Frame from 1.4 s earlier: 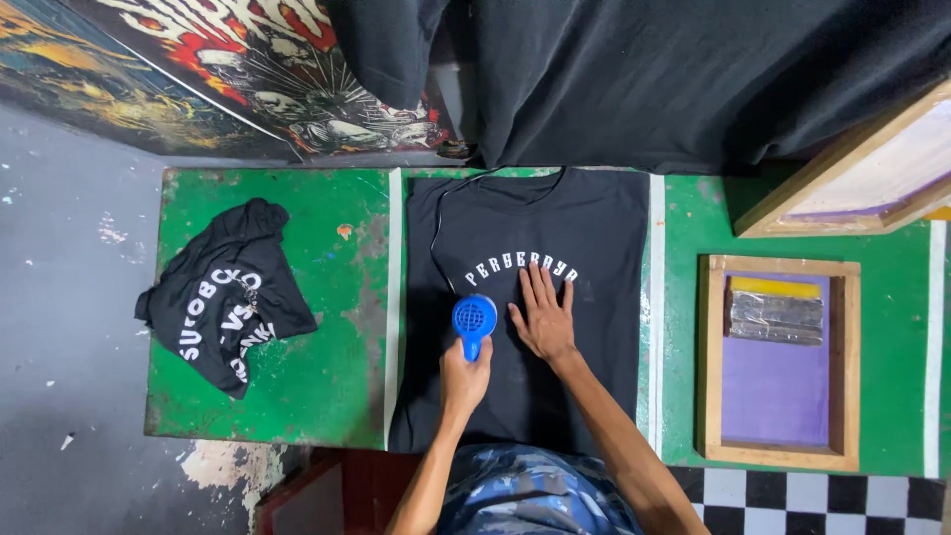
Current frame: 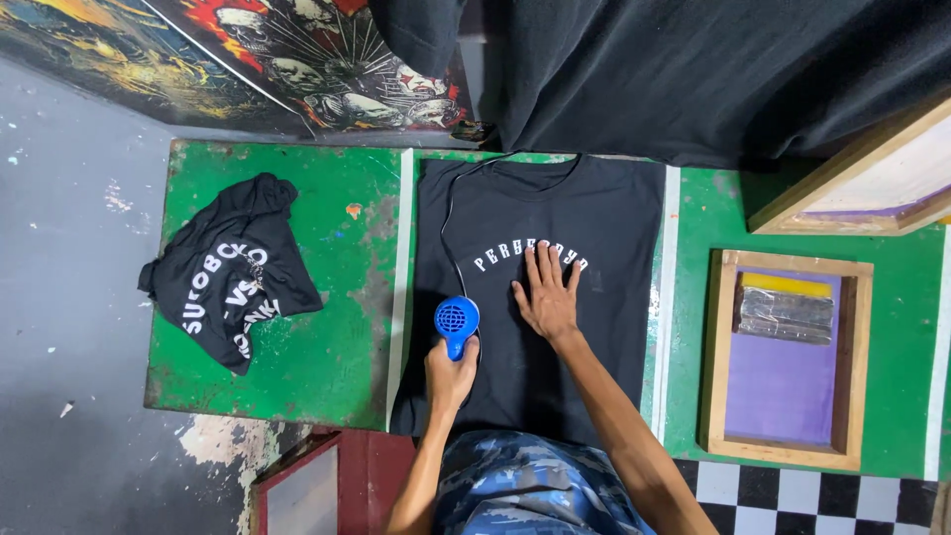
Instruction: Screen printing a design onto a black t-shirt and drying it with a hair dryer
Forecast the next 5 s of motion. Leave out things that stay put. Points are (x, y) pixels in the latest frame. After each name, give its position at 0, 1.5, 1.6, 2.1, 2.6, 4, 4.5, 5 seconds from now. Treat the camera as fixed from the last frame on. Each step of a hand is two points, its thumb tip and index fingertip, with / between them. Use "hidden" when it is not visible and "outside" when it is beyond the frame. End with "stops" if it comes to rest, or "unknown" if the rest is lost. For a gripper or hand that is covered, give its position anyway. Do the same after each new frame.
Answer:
blue hair dryer: (456, 322) (466, 276) (473, 254) (471, 285) (458, 305) (471, 273) (464, 303) (463, 292)
left hand: (471, 336)/(461, 359) (476, 292)/(470, 314) (485, 272)/(477, 297) (481, 300)/(474, 323) (474, 319)/(466, 339) (480, 292)/(471, 314) (471, 321)/(465, 344) (471, 309)/(464, 333)
right hand: (513, 283)/(526, 249) (475, 294)/(473, 254) (472, 300)/(467, 262) (501, 283)/(510, 248) (488, 289)/(494, 254) (473, 310)/(466, 275) (510, 289)/(515, 254) (486, 298)/(485, 262)

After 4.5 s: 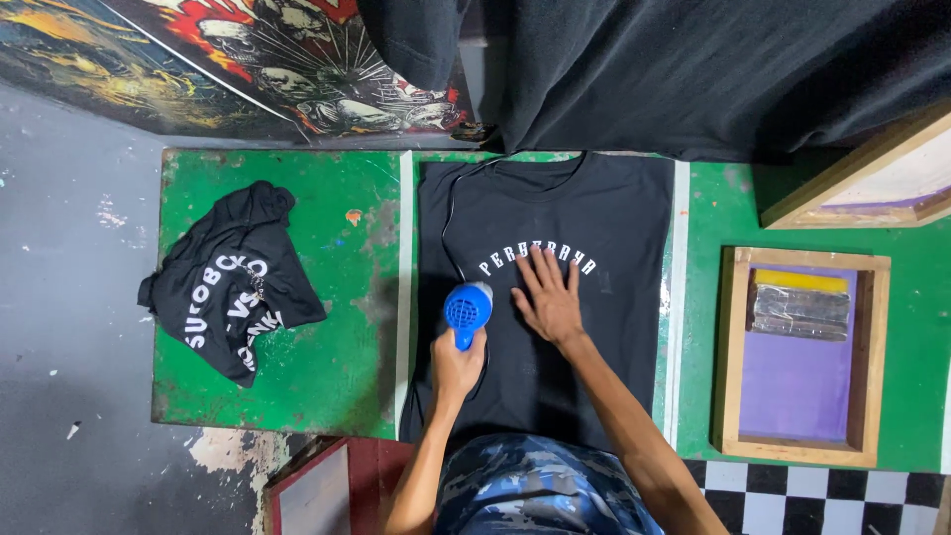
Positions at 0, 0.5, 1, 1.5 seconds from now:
blue hair dryer: (467, 311) (465, 299) (480, 261) (468, 323)
left hand: (475, 328)/(470, 353) (474, 317)/(468, 342) (498, 285)/(485, 297) (482, 341)/(472, 355)
right hand: (513, 292)/(517, 256) (488, 301)/(486, 265) (487, 302)/(486, 269) (500, 292)/(504, 256)

